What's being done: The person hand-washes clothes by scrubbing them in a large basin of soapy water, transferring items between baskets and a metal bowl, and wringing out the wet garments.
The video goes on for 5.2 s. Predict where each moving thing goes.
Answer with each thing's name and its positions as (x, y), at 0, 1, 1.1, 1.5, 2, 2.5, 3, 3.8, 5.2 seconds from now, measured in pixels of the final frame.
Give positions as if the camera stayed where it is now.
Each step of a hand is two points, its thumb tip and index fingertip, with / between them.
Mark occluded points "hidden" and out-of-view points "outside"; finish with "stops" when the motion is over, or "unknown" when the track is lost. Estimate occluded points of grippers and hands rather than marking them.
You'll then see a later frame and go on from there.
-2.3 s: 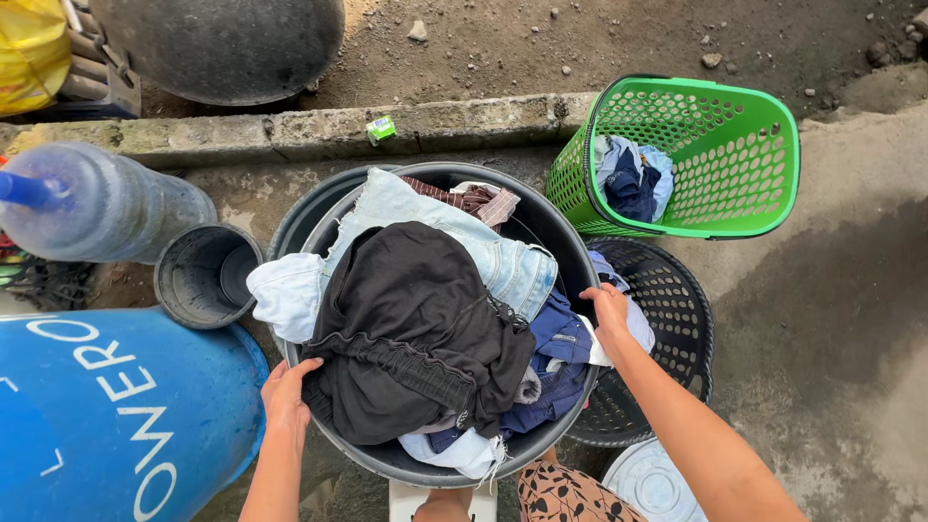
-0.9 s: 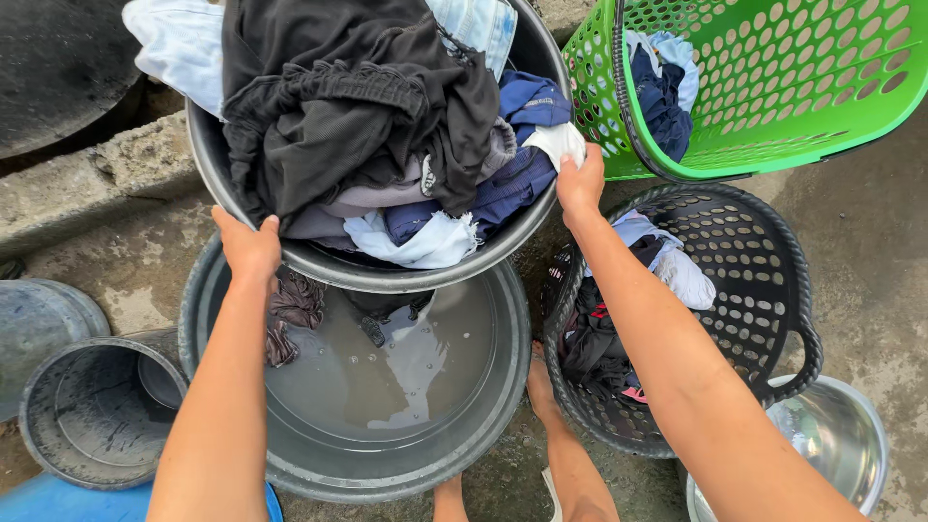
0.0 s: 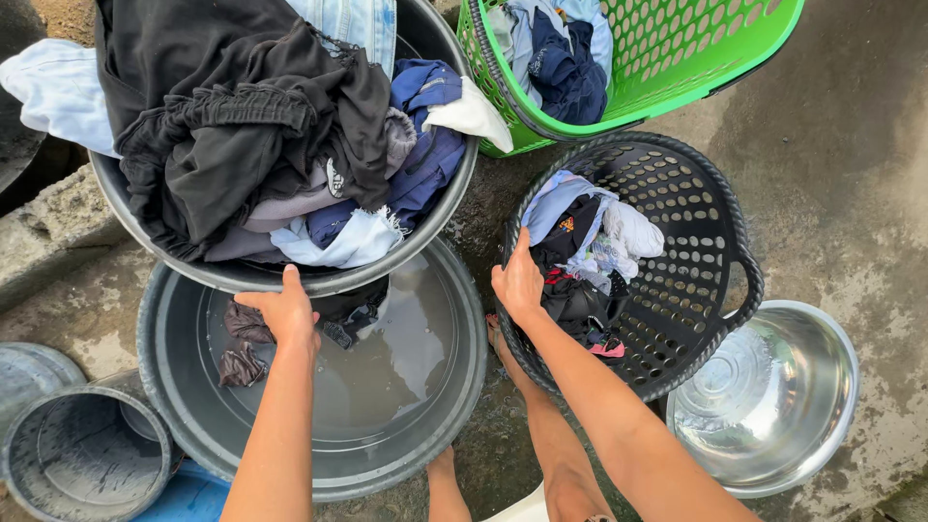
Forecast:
small dark gray laundry basin: (287, 130) (363, 199) stops
black perforated laundry basket: (626, 264) (623, 208) stops
black garment with elastic waistband: (239, 116) (239, 116) (239, 116) (239, 116) (239, 116) (239, 116) (243, 85) (249, 42) (334, 290)
small black garment with pale lining: (352, 312) (352, 312) (347, 293) (361, 274) (358, 416) (377, 329) (376, 310) (372, 434) (372, 434)
pale frayed denim shorts: (348, 26) (348, 26) (348, 26) (348, 26) (348, 26) (348, 26) (348, 26) (348, 26) (266, 53)
left hand: (293, 263)/(238, 295) (328, 359)/(321, 347) (337, 348)/(327, 335) (356, 338)/(352, 328) (317, 383)/(317, 386) (380, 347)/(363, 331) (352, 334)/(356, 326) (329, 331)/(313, 311) (317, 257)/(275, 224)
right hand: (503, 266)/(531, 225) (325, 310)/(327, 303) (332, 321)/(341, 300) (380, 331)/(372, 309) (345, 377)/(368, 364) (399, 326)/(382, 295) (404, 308)/(399, 286) (336, 166)/(322, 88) (322, 102)/(323, 71)

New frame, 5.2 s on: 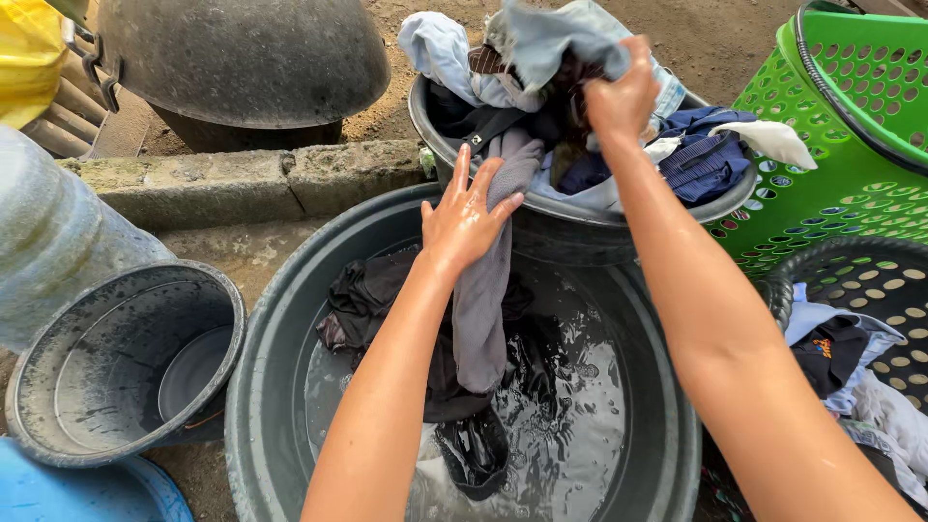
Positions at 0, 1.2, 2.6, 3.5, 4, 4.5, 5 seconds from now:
pale frayed denim shorts: (566, 43) (283, 419) stops
light blue denim shorts: (442, 55) (442, 55) (542, 19) (629, 308) (566, 310) (553, 390) (546, 369)
maroon striped shirt: (558, 84) (350, 319) stops
gray fleece garment: (490, 254) (503, 198) (493, 242) (543, 127) (423, 139) (428, 120) (624, 109)
left hand: (513, 201)/(492, 161) (423, 418)/(376, 346) (483, 280)/(447, 236) (600, 122)/(613, 76) (475, 187)/(427, 161) (494, 172)/(447, 141) (612, 117)/(647, 42)
right hand: (597, 77)/(618, 44) (468, 294)/(468, 275) (612, 10)/outside (548, 457)/(529, 416) (549, 333)/(546, 304) (560, 508)/(540, 487) (555, 181)/(561, 175)

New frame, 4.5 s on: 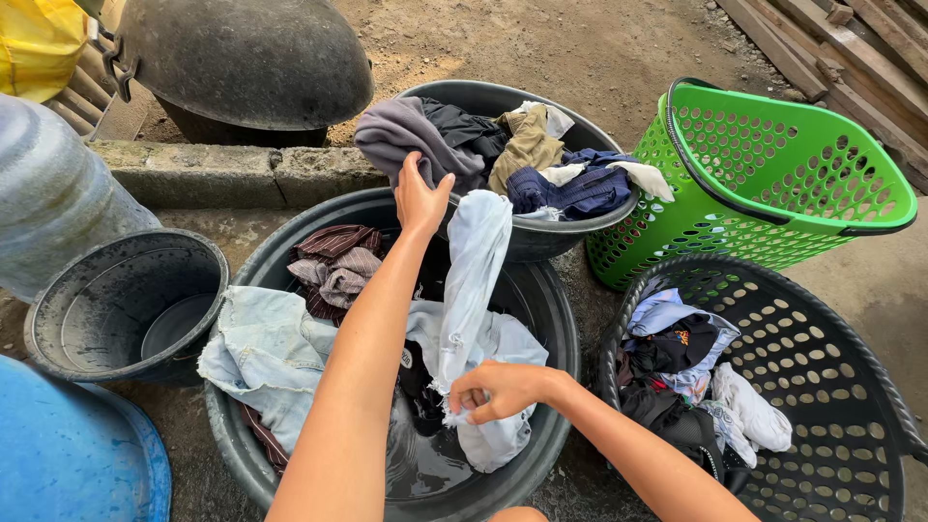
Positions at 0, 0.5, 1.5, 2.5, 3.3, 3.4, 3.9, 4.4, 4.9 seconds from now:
pale frayed denim shorts: (268, 352) (268, 352) (310, 316) (321, 270) stops
light blue denim shorts: (476, 334) (472, 320) (454, 333) (447, 311) (415, 293) (415, 302) (411, 317) (419, 316) (408, 325)
gray fleece garment: (406, 141) (550, 144) (514, 194) stops
left hand: (451, 182)/(416, 156) (525, 145)/(546, 97) (397, 402)/(387, 347) (380, 365)/(376, 339) (418, 363)/(392, 338) (438, 384)/(405, 343) (411, 382)/(408, 348) (412, 375)/(392, 363) (340, 330)/(329, 321)
right hand: (476, 423)/(465, 412) (494, 190)/(500, 187) (418, 374)/(434, 332) (435, 335)/(443, 317) (409, 325)/(417, 287) (413, 343)/(424, 297) (418, 337)/(431, 326) (475, 290)/(479, 283) (499, 352)/(506, 346)

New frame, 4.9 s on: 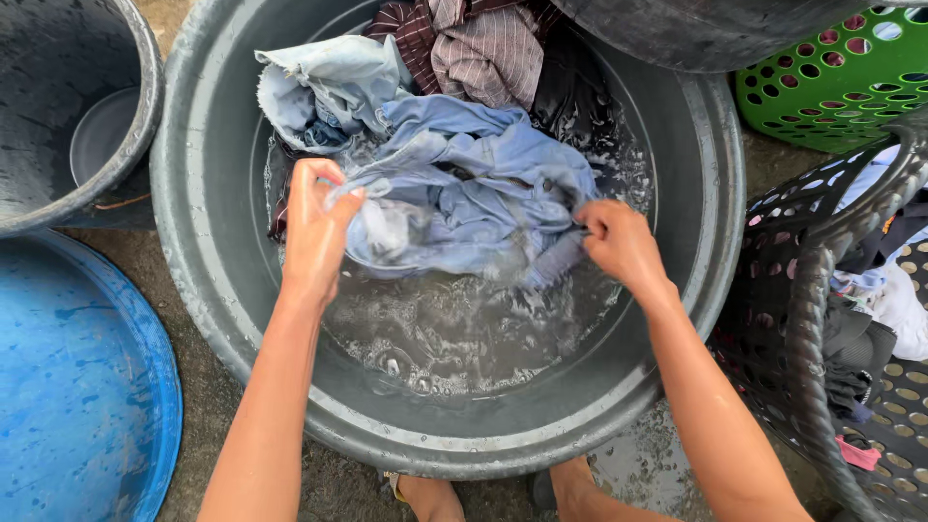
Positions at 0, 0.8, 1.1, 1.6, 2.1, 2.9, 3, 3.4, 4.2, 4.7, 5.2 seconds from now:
light blue denim shorts: (464, 196) (486, 212) (469, 219) (456, 167) (453, 195) (554, 248) (564, 244) (409, 230) (437, 231) (368, 206) (411, 271)
left hand: (358, 201)/(339, 185) (361, 267)/(374, 229) (404, 274)/(397, 246) (418, 230)/(397, 194) (406, 313)/(406, 279) (322, 267)/(297, 257) (212, 262)/(174, 255) (453, 309)/(416, 220) (432, 199)/(416, 222) (41, 195)/(169, 122) (394, 262)/(411, 252)
right hand: (589, 238)/(604, 232) (632, 208)/(637, 218) (604, 214)/(610, 178) (493, 226)/(502, 195) (495, 260)/(496, 228) unknown

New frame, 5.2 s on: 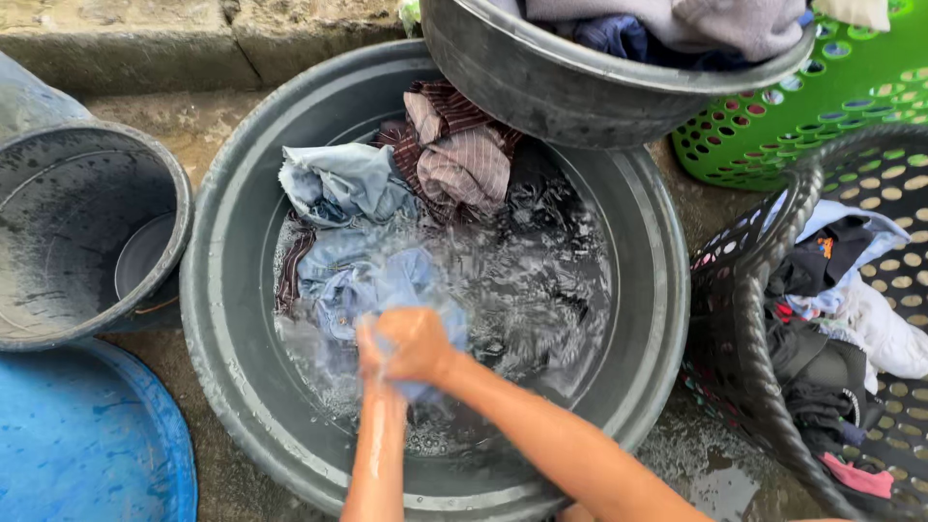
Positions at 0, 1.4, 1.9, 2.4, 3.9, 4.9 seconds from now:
black perforated laundry basket: (826, 326) (826, 326) (826, 326) (826, 326) (826, 326) outside
light blue denim shorts: (392, 312) (424, 284) (394, 307) (410, 279) (432, 284) (425, 215)
left hand: (375, 306)/(392, 295) (433, 262)/(446, 269) (382, 274)/(408, 279) (447, 282)/(428, 285) (348, 314)/(344, 293) (706, 236)/(668, 233)
right hand: (363, 363)/(387, 346) (447, 250)/(454, 251) (342, 396)/(366, 383) (450, 255)/(460, 237) (400, 278)/(401, 269) (682, 321)/(693, 290)

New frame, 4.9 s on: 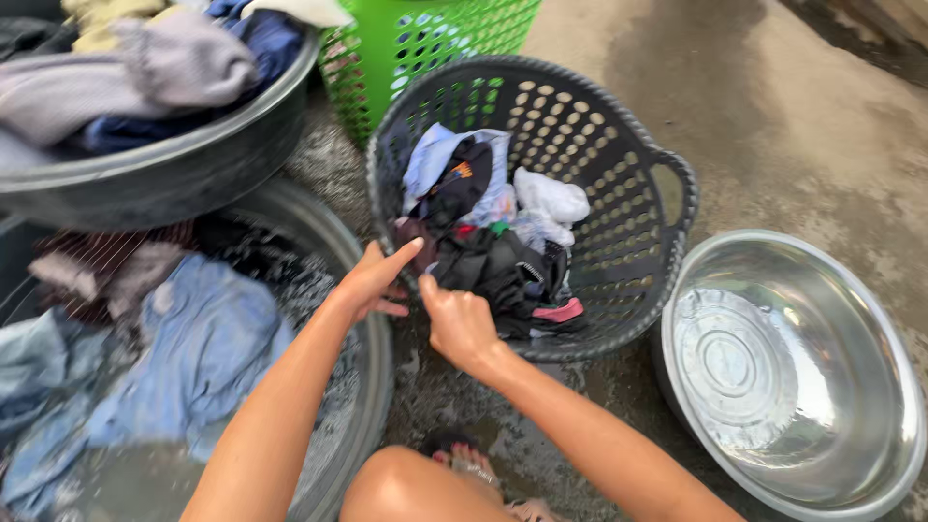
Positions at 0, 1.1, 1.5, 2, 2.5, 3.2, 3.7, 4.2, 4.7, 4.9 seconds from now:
black perforated laundry basket: (529, 210) (704, 110) (721, 101) (731, 107) stops
stainless steel bowl: (790, 374) (790, 374) (790, 374) (790, 374) (799, 386) (569, 258) (516, 247) (511, 251) (519, 259) (531, 261)
left hand: (415, 240)/(405, 246) (553, 183)/(512, 166) (602, 237)/(587, 208) (643, 351)/(624, 331) (667, 371)/(653, 358) (440, 286)/(425, 270) (389, 281)/(378, 271) (396, 283)/(368, 273) (408, 267)/(389, 246) (407, 244)/(397, 220)
right hand: (443, 314)/(432, 286) (599, 211)/(615, 179) (706, 165)/(732, 120) (764, 381)/(787, 368) (871, 516)/outside (652, 336)/(663, 333) (615, 314)/(623, 312) (609, 313)/(619, 310) (617, 289)/(643, 269) (480, 249)/(476, 224)

